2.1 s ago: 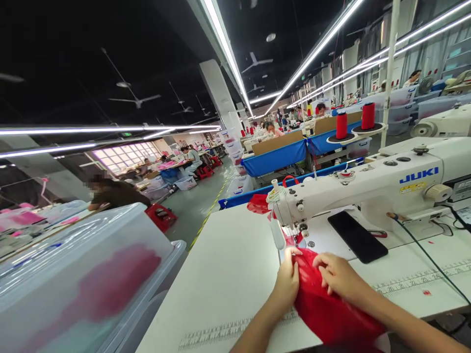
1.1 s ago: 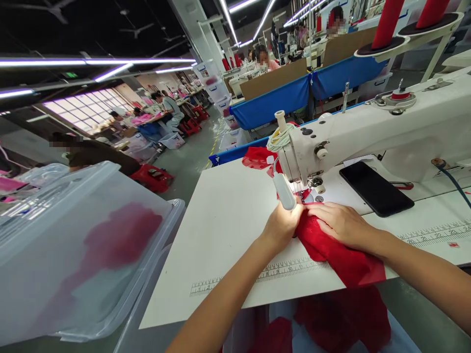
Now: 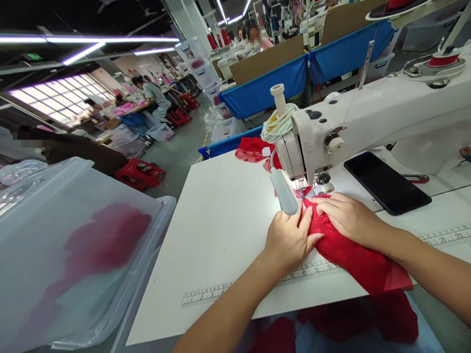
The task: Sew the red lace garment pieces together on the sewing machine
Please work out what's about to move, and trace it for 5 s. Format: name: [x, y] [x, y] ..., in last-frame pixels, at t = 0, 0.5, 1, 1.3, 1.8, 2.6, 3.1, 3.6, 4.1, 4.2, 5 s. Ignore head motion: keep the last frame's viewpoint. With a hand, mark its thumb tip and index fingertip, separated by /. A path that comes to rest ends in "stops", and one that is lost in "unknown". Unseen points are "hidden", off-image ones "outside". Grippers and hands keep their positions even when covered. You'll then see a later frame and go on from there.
left hand: [320, 233]/[309, 208] [317, 228]/[309, 207] [316, 227]/[309, 207] [315, 227]/[310, 207] [317, 225]/[308, 208] [315, 227]/[309, 204] [319, 231]/[310, 221] [329, 251]/[313, 213] [326, 242]/[311, 209] [324, 240]/[311, 208] [318, 231]/[308, 218]
right hand: [329, 212]/[313, 212] [327, 209]/[312, 209] [326, 209]/[312, 209] [328, 209]/[313, 210] [328, 207]/[313, 210] [327, 205]/[315, 209] [331, 216]/[317, 222] [332, 211]/[319, 217] [329, 208]/[315, 211] [328, 208]/[314, 209] [338, 213]/[315, 217]

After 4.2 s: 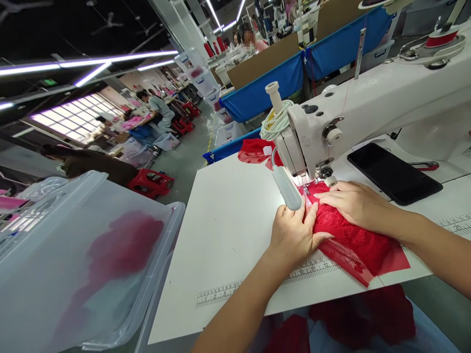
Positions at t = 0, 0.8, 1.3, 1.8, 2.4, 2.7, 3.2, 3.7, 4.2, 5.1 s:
red lace garment piece: [347, 237] [347, 240] [346, 238] [345, 236] [344, 232] [332, 222] [337, 224] [343, 226] [342, 230] [329, 220]
left hand: [332, 234]/[316, 203] [325, 225]/[314, 214] [332, 238]/[316, 207] [327, 230]/[314, 202] [322, 225]/[312, 200] unknown
right hand: [334, 202]/[319, 204] [345, 207]/[321, 212] [342, 206]/[323, 213] [343, 201]/[321, 208] [335, 199]/[315, 200] [339, 196]/[315, 197] unknown

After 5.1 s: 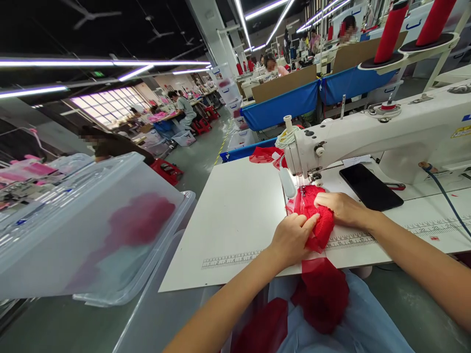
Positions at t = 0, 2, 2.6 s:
red lace garment piece: [315, 216] [318, 197] [317, 215]
left hand: [311, 237]/[316, 217] [311, 210]/[301, 206] [298, 207]/[301, 213]
right hand: [319, 208]/[322, 214] [326, 192]/[332, 203] [318, 204]/[315, 211]

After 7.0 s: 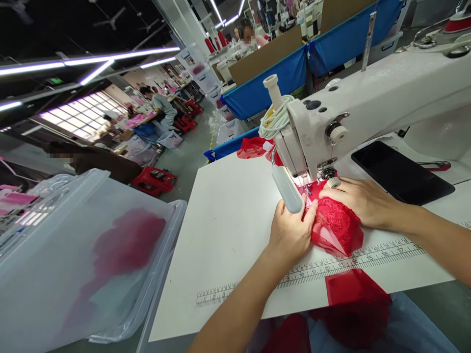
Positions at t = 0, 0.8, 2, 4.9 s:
red lace garment piece: [334, 221] [336, 224] [332, 219] [326, 201]
left hand: [317, 220]/[316, 201] [310, 220]/[317, 205] [312, 218]/[312, 199] [311, 204]/[311, 208]
right hand: [331, 200]/[329, 205] [333, 200]/[341, 212] [331, 199]/[327, 207] [348, 201]/[341, 200]

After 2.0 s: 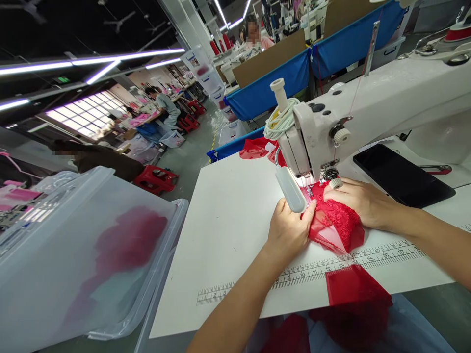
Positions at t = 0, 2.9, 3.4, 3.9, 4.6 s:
red lace garment piece: [333, 220] [328, 201] [331, 196] [334, 192] [332, 212]
left hand: [314, 218]/[313, 200] [313, 205]/[312, 208] unknown
right hand: [332, 200]/[328, 208] [349, 202]/[342, 201] unknown

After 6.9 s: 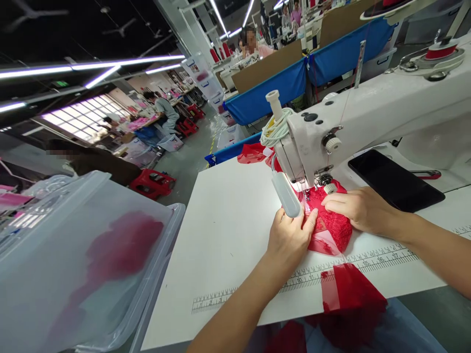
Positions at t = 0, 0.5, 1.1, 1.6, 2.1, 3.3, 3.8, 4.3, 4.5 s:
red lace garment piece: [329, 222] [328, 221] [327, 220] [327, 218] [326, 216] [326, 211] [319, 202] stops
left hand: [302, 220]/[315, 209] [301, 220]/[314, 210] [308, 223]/[314, 224] [337, 252]/[317, 214] [334, 250]/[319, 215] [302, 225]/[313, 229] [300, 211]/[312, 210] [309, 213]/[315, 216] [315, 216]/[311, 221]

